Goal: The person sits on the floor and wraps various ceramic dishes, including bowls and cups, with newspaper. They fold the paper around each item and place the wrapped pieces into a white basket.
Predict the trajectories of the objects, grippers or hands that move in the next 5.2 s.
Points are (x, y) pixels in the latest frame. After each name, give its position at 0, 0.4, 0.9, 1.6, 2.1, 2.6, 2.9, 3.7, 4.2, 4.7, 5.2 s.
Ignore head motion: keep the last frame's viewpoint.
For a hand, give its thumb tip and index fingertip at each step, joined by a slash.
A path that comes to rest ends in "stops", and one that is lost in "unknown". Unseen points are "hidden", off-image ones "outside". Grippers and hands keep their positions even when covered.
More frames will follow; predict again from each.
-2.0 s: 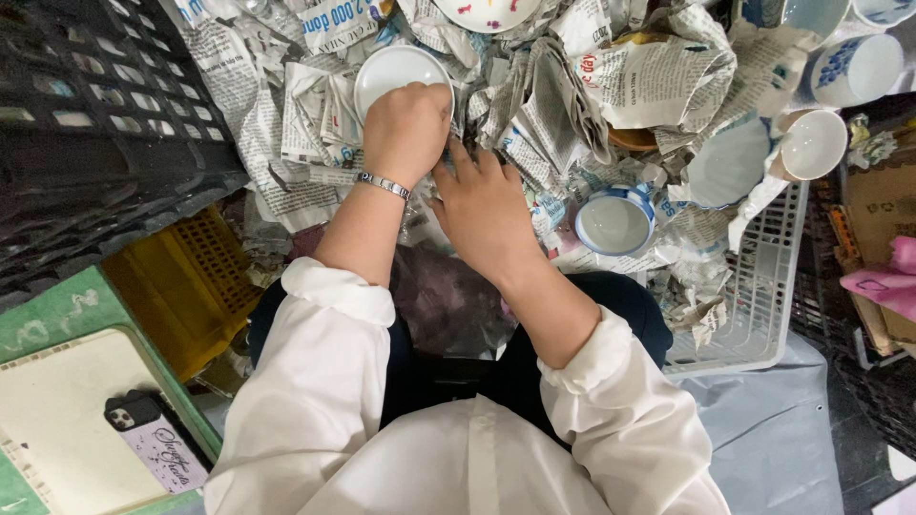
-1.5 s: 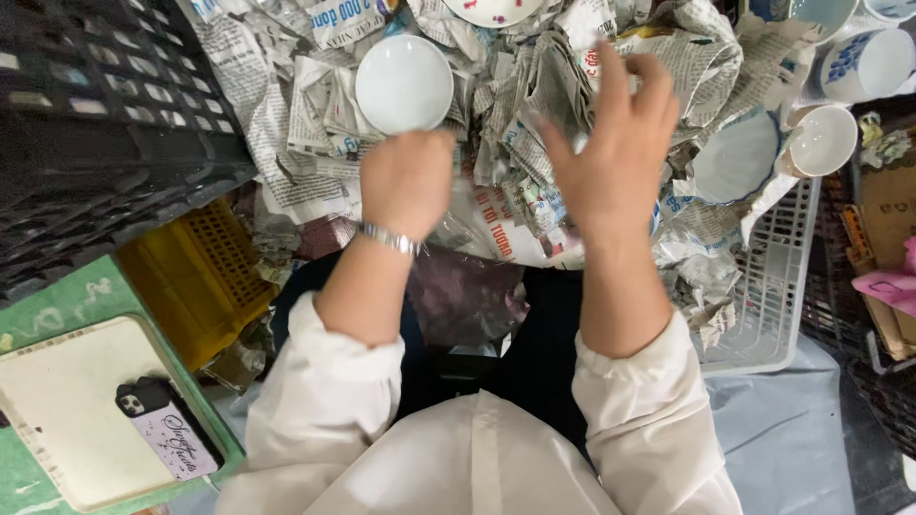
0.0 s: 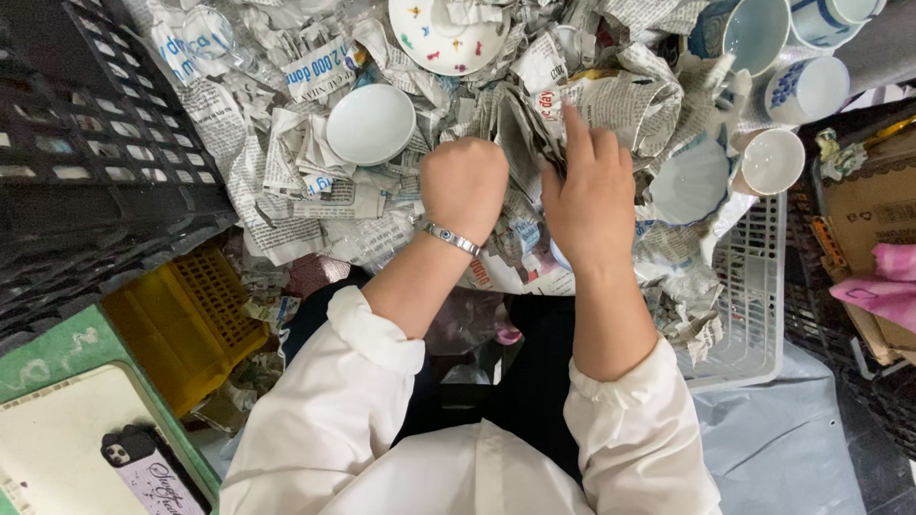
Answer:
folded stack of newspaper sheets: (515, 132) (509, 146) (484, 124) (503, 150) (503, 150) (503, 150) (494, 157) (427, 168) (458, 210) (438, 149) (419, 167)
newspaper sheet with red headline and blue panel: (608, 112) (608, 112) (608, 112) (608, 112) (603, 108) (587, 122) (577, 121) stops
left hand: (480, 164)/(479, 169) (465, 173)/(464, 182) (455, 162)/(453, 172) (453, 166)/(454, 173) (458, 177)/(459, 184) (476, 260)/(471, 253) (456, 244)/(448, 240) (472, 156)/(475, 160) (505, 164)/(505, 167) (494, 145)/(493, 147) (505, 150)/(502, 153)
right hand: (546, 168)/(570, 106) (535, 149)/(537, 124) (483, 191)/(493, 110) (538, 141)/(587, 77) (586, 142)/(653, 71) (554, 163)/(601, 86) (548, 163)/(587, 89) (518, 234)/(467, 211) (464, 274)/(430, 185) (491, 209)/(423, 204) (473, 246)/(451, 229)

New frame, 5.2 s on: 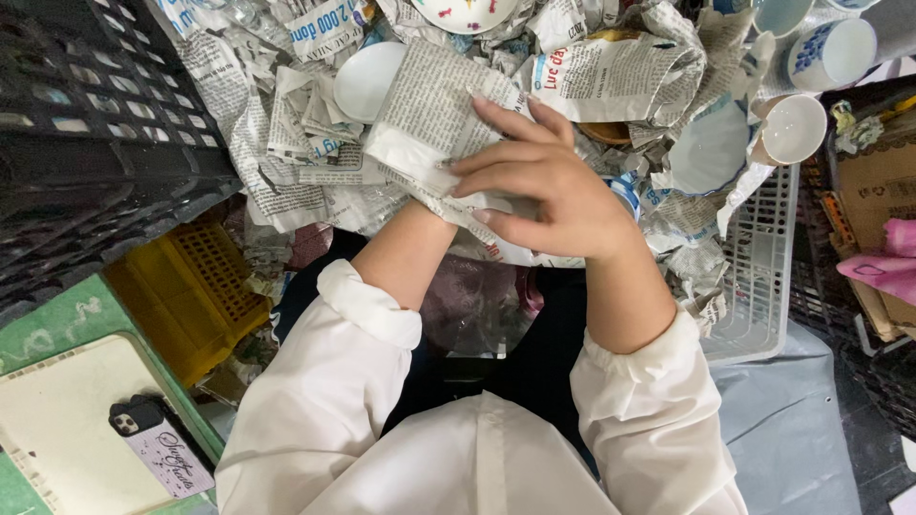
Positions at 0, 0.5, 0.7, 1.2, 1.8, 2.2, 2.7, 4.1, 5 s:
folded stack of newspaper sheets: (437, 129) (451, 136) (467, 136) (469, 139) (456, 122) (448, 125) (448, 117) (457, 134) (458, 138)
folded newspaper with yellow and blue print: hidden hidden hidden hidden hidden hidden (546, 105) (575, 52) (516, 63)
left hand: (524, 119)/(520, 121) (509, 110)/(504, 113) (504, 109)/(498, 112) (507, 112)/(499, 114) (506, 117)/(496, 117) (512, 116)/(500, 116) (514, 120)/(501, 120) (522, 133)/(505, 130) (524, 143)/(503, 139)
right hand: (489, 219)/(467, 199) (533, 175)/(507, 151) (647, 96)/(699, 25) (584, 111)/(649, 40) (532, 173)/(533, 90) (530, 161)/(528, 69) (554, 124)/(543, 93) (658, 80)/(661, 44) (557, 157)/(613, 41)

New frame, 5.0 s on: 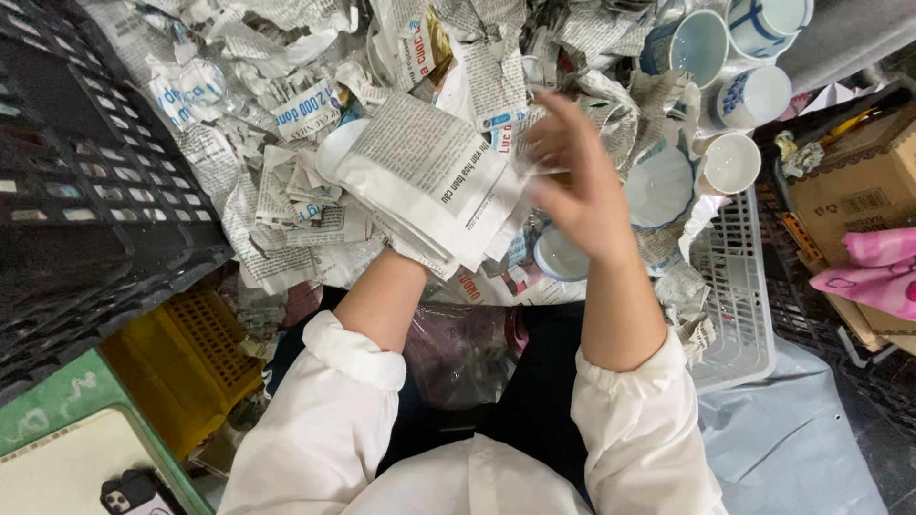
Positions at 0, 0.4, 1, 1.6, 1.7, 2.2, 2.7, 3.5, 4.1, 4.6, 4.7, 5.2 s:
folded stack of newspaper sheets: (426, 179) (497, 95) (454, 94) stops
newspaper sheet with red headline and blue panel: (572, 122) (572, 122) (572, 122) (572, 122) (572, 122) (544, 137) (539, 143) (545, 123) (458, 152) (575, 132) (533, 145) (481, 233)
clear drinking glass: hidden hidden hidden hidden hidden hidden hidden hidden (400, 208) (431, 184) (424, 186) (419, 187)
left hand: (490, 183)/(472, 182) (443, 177)/(422, 178) (453, 233)/(445, 217) (435, 174)/(423, 130) (432, 160)/(412, 131) (483, 219)/(479, 213) (485, 214)/(481, 209) (480, 198)/(468, 168) (371, 183)/(412, 155) (361, 180)/(405, 146) (355, 186)/(397, 146) (380, 179)/(387, 143)
right hand: (512, 187)/(542, 94) (519, 170)/(539, 111) (497, 197)/(511, 169) (468, 246)/(465, 150) (475, 215)/(480, 128) (558, 177)/(568, 106) (519, 176)/(559, 101) (560, 157)/(572, 151) (515, 222)/(512, 190) (592, 144)/(605, 141) (554, 172)/(562, 167) (462, 233)/(460, 186)

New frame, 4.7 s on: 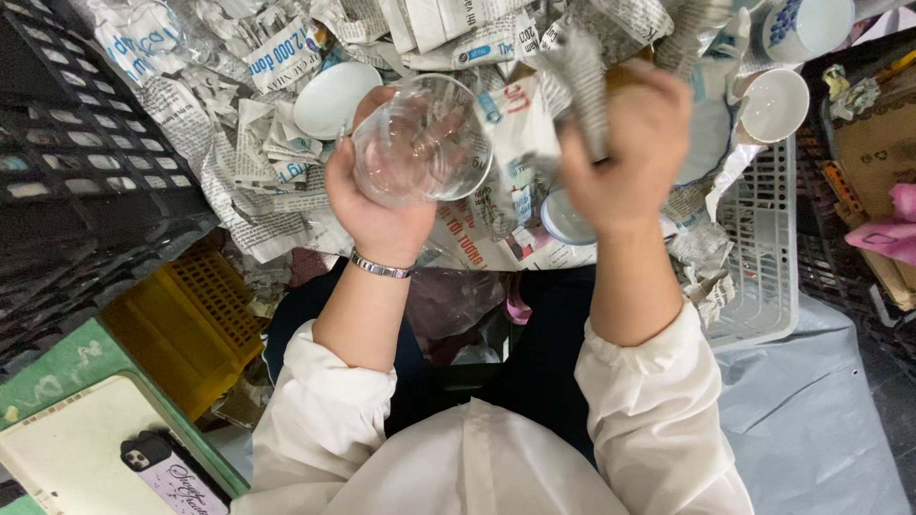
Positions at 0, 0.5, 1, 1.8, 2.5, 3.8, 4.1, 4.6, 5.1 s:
newspaper sheet with red headline and blue panel: (558, 103) (466, 244) (545, 174) (467, 130) (468, 124) (457, 323) (426, 294) (490, 236) (407, 227)
clear drinking glass: (422, 140) (416, 141) (546, 51) (594, 50) (608, 55) stops
crumpled newspaper piece: hidden hidden hidden (532, 145) (560, 195) (514, 267) (464, 358) (509, 299) (559, 269)
left hand: (340, 143)/(388, 92) (367, 136)/(376, 89) (536, 232)/(476, 83) (449, 136)/(432, 109) (476, 176)/(466, 127) (417, 305)/(429, 265) (417, 293)/(438, 261) (384, 308)/(427, 261) (436, 283)/(442, 295)
right hand: (577, 124)/(588, 118) (466, 198)/(463, 142) (561, 87)/(552, 86) (585, 79)/(599, 71) (572, 166)/(564, 141) (529, 279)/(533, 256) (476, 363)/(490, 288) (541, 280)/(531, 265) (606, 283)/(576, 259)

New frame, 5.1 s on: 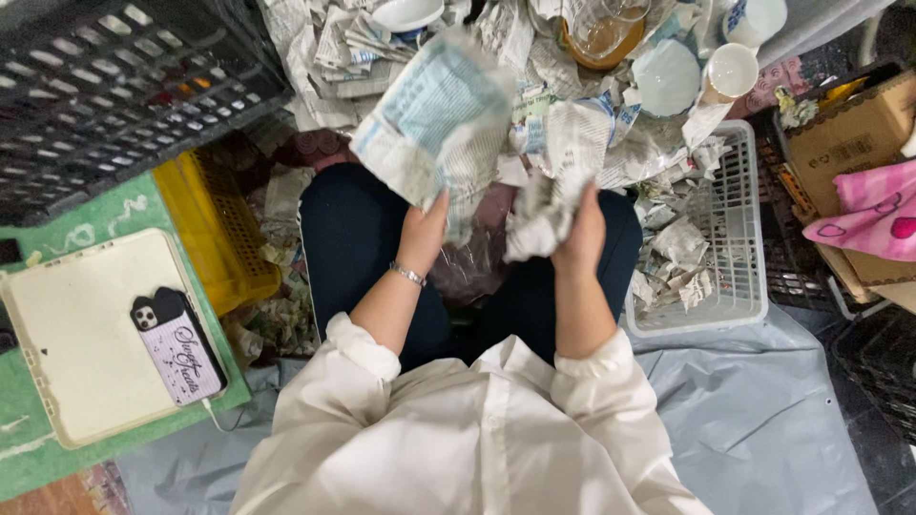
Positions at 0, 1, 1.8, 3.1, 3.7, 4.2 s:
newspaper sheet with red headline and blue panel: (434, 126) (501, 225) (495, 250) (468, 184) stops
crumpled newspaper piece: (555, 179) (526, 317) (529, 366) (500, 292) (508, 278) (518, 283)
left hand: (448, 194)/(450, 215) (488, 272)/(475, 289) (457, 243)/(465, 251) (484, 248)/(463, 233) (495, 292)/(452, 208) (510, 300)/(534, 269)
right hand: (593, 187)/(570, 173) (574, 293)/(546, 283) (556, 336)/(550, 329) (537, 338)/(537, 293) (535, 311)/(546, 270) (535, 312)/(526, 297)

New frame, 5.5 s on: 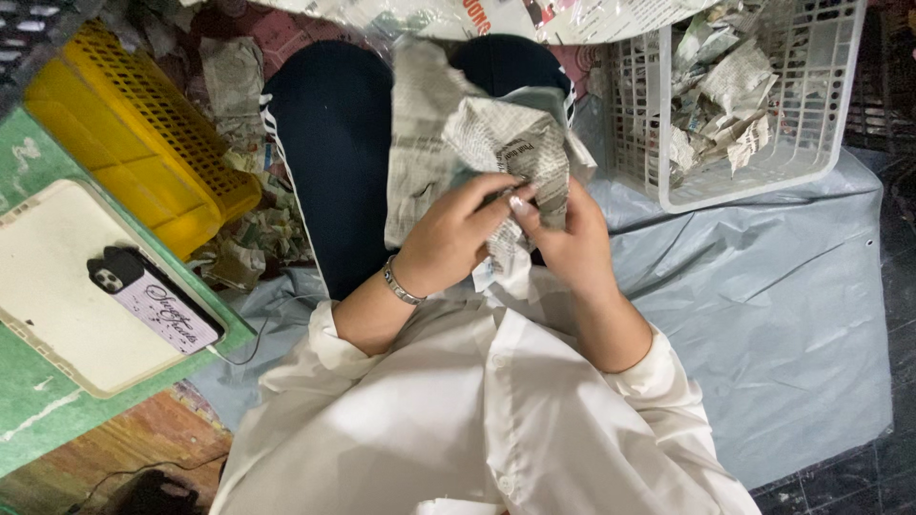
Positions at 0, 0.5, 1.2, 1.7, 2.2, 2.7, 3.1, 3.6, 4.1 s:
crumpled newspaper piece: (512, 164) (517, 184) (498, 194) (519, 184) (519, 179) (505, 192) (513, 164) (483, 168) (500, 151)
left hand: (502, 218)/(523, 190) (490, 230)/(459, 145) (449, 187)/(449, 192) (486, 228)/(466, 150) (451, 213)/(445, 148) (425, 219)/(420, 194) (513, 256)/(521, 195) (524, 287)/(502, 183) (543, 234)/(551, 175)
right hand: (523, 211)/(528, 189) (550, 211)/(547, 181) (557, 218)/(564, 158) (555, 201)/(572, 168) (574, 192)/(595, 151) (562, 213)/(573, 174) (543, 249)/(548, 207) (573, 266)/(570, 245) (505, 290)/(497, 264)

